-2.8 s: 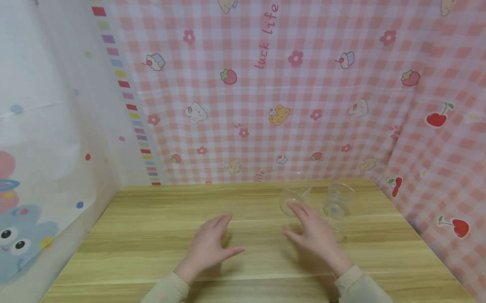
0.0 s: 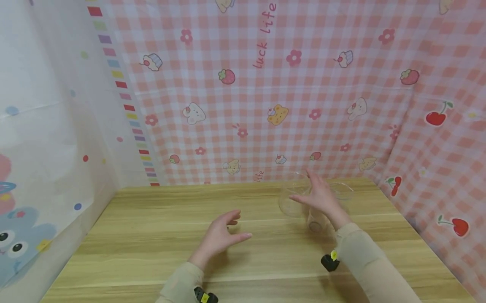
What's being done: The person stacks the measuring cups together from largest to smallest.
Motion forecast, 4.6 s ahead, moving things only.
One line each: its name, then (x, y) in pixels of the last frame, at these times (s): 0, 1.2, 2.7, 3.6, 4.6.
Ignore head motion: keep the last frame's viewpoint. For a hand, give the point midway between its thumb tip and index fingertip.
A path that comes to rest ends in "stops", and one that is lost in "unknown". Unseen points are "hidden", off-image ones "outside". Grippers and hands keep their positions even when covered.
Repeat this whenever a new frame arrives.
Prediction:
large clear measuring cup: (294, 194) (294, 194) (268, 209) (259, 220) (257, 220)
left hand: (245, 219) (252, 213) (252, 204) (255, 210) (253, 211)
right hand: (295, 180) (293, 181) (272, 193) (259, 206) (260, 204)

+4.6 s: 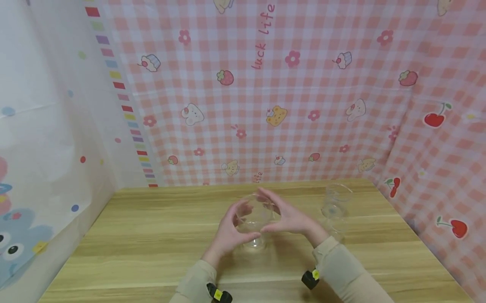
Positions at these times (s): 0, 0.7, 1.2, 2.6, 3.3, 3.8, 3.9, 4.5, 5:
right hand: (258, 205) (257, 209) (256, 209) (256, 210) (256, 209) (260, 210) (261, 210) (265, 210) (270, 208)

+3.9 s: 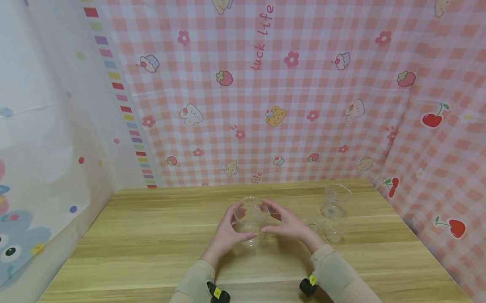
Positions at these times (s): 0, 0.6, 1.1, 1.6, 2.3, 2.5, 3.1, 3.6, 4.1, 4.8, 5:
right hand: (260, 210) (264, 210) (270, 208) (277, 206) (289, 202) (294, 200) (304, 196) (315, 192) (319, 191) stops

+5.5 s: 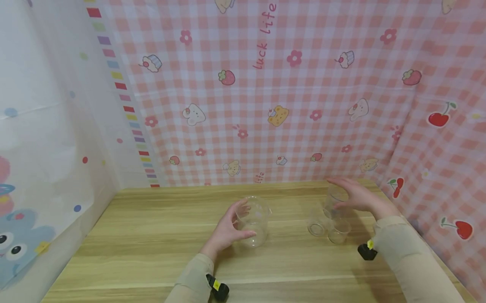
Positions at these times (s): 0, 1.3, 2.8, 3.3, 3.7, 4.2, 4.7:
medium clear measuring cup: (337, 200) (337, 202) (342, 197) (342, 190) (338, 186) (325, 184) (315, 183)
right hand: (325, 191) (327, 193) (331, 187) (333, 181) (328, 177) (319, 175) (309, 175)

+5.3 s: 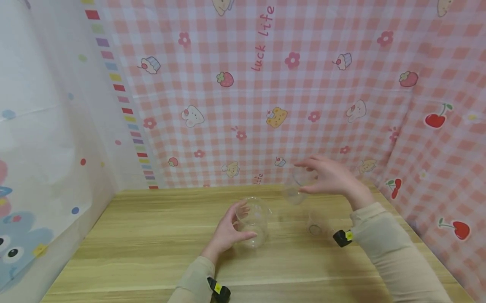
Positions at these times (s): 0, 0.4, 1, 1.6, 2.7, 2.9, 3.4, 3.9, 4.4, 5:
medium clear measuring cup: (298, 185) (289, 185) (278, 185) (267, 190) (256, 201) (256, 203) (253, 209) (251, 215) stops
right hand: (294, 176) (285, 176) (275, 177) (264, 181) (252, 191) (251, 194) (249, 200) (248, 205) (245, 208) (244, 210)

